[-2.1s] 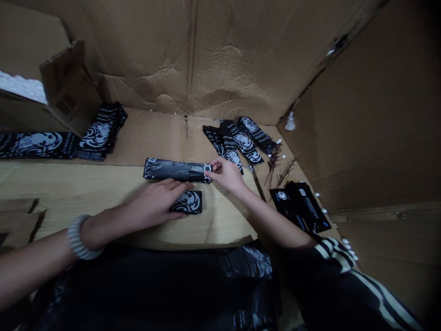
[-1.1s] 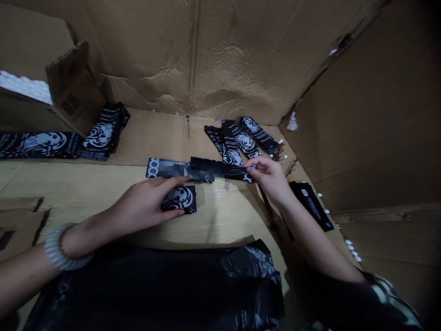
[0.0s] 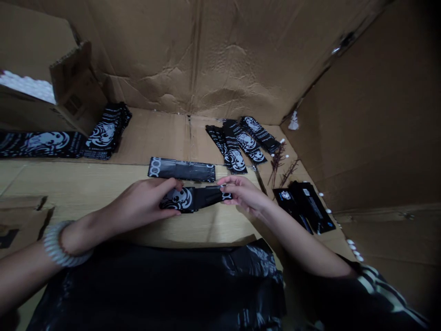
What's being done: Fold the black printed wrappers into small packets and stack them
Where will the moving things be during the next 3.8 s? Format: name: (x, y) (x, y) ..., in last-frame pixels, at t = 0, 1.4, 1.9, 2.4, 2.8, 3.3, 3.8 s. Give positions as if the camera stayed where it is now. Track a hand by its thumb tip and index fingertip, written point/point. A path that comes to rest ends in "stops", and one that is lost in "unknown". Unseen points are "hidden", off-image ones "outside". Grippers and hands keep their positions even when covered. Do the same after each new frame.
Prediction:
stack of folded black printed packets: (178, 202) (176, 203) (177, 203) (178, 201) (179, 200) (190, 201) (210, 199)
black printed wrapper: (203, 196) (176, 200) (178, 199) (179, 198) (179, 197) (190, 198) (210, 196)
right hand: (217, 190)/(219, 184) (189, 210)/(179, 186) (191, 218)/(194, 174) (189, 213)/(188, 176) (188, 209)/(182, 178) (199, 210)/(193, 180) (216, 210)/(211, 181)

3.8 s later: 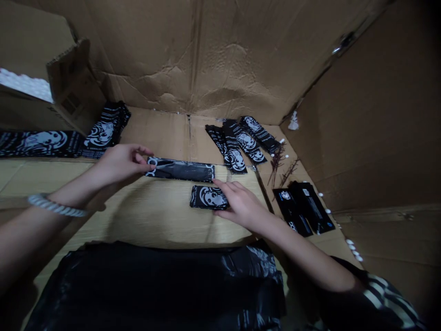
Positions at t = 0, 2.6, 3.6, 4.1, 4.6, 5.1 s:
black printed wrapper: (209, 197) (219, 191) (211, 196) (206, 196) (202, 195) (200, 196)
black printed wrapper: (181, 169) hidden (185, 190) stops
right hand: (215, 210)/(211, 181) (218, 201)/(220, 172) (207, 208)/(206, 184) (208, 209)/(198, 194) (211, 205)/(194, 200) (207, 207)/(192, 199)

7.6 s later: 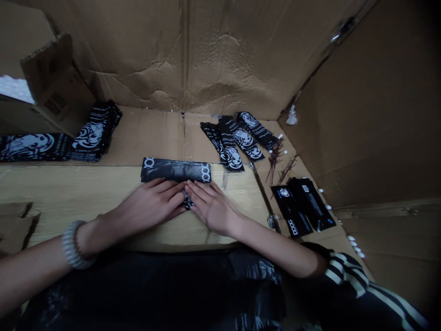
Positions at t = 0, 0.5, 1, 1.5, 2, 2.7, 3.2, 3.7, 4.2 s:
black printed wrapper: (187, 199) (186, 199) (186, 197) (187, 198) (191, 198) (181, 199) (180, 199) (175, 197) (168, 195)
black printed wrapper: (176, 170) (176, 170) (176, 170) (176, 170) (176, 170) (178, 170) (205, 178) (212, 182) (240, 182)
left hand: (183, 205)/(183, 199) (169, 225)/(190, 202) (167, 231)/(189, 203) (161, 236)/(186, 206) (190, 211)/(188, 203) (175, 211)/(171, 207) (177, 212)/(183, 191) unknown
right hand: (189, 205)/(183, 189) (188, 207)/(183, 190) (196, 223)/(183, 200) (204, 221)/(189, 200) (203, 185)/(200, 164) (206, 181)/(198, 159) (231, 189)/(226, 162) (232, 186)/(239, 179) (267, 180)/(268, 177)

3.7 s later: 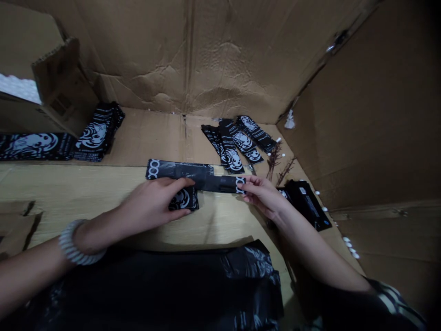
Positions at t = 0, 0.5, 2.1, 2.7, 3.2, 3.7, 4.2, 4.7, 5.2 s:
black printed wrapper: (212, 183) (240, 184) (191, 190) (176, 197) (176, 200) (178, 200) (180, 200) (184, 198) (185, 197)
right hand: (232, 187)/(239, 181) (265, 182)/(266, 179) (191, 213)/(190, 187) (186, 212)/(185, 211) (187, 212)/(180, 190) (188, 212)/(179, 191) (192, 212)/(180, 186) (193, 214)/(185, 181) (196, 209)/(194, 177)

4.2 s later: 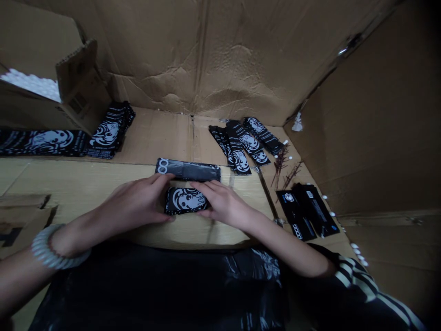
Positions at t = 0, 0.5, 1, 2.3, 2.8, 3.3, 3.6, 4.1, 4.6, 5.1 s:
black printed wrapper: (187, 200) (191, 197) (192, 196) (194, 195) (196, 195) (199, 195) (202, 193) (207, 187) (211, 186) (200, 194)
black printed wrapper: (188, 170) (188, 170) (188, 170) (187, 170) (185, 171) (168, 168) (154, 157) (132, 139) (161, 187) (165, 192)
left hand: (170, 215)/(172, 185) (172, 208)/(181, 181) (186, 210)/(181, 183) (166, 174)/(166, 159) (162, 172)/(158, 167) (150, 160)/(145, 157) (136, 154)/(136, 150) (125, 137)/(123, 123) (129, 185)/(140, 173) (153, 189)/(156, 189)
right hand: (198, 212)/(188, 185) (199, 213)/(192, 180) (202, 208)/(201, 177) (197, 209)/(195, 173) (200, 209)/(197, 173) (197, 208)/(194, 174) (199, 206)/(195, 173) (202, 202)/(203, 168) (205, 200)/(207, 168) (197, 210)/(192, 180)

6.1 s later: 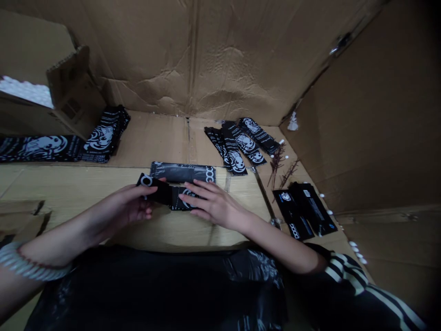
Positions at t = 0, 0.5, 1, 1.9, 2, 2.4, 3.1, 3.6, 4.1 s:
black printed wrapper: (163, 191) (180, 190) (193, 195) (189, 198) (187, 198) (188, 199) (187, 199) (184, 200) (183, 197)
left hand: (162, 191)/(166, 185) (175, 206)/(182, 179) (178, 210)/(188, 194) (178, 213)/(183, 194) (174, 213)/(181, 191) (177, 215)/(182, 194) (178, 217)/(176, 197) (173, 216)/(157, 206) (177, 210)/(167, 202)
right hand: (191, 210)/(179, 198) (188, 208)/(181, 200) (196, 214)/(198, 179) (200, 212)/(199, 185) (200, 211)/(198, 185) (197, 211)/(194, 183) (194, 212)/(191, 191) (189, 215)/(186, 182) (184, 213)/(184, 183)

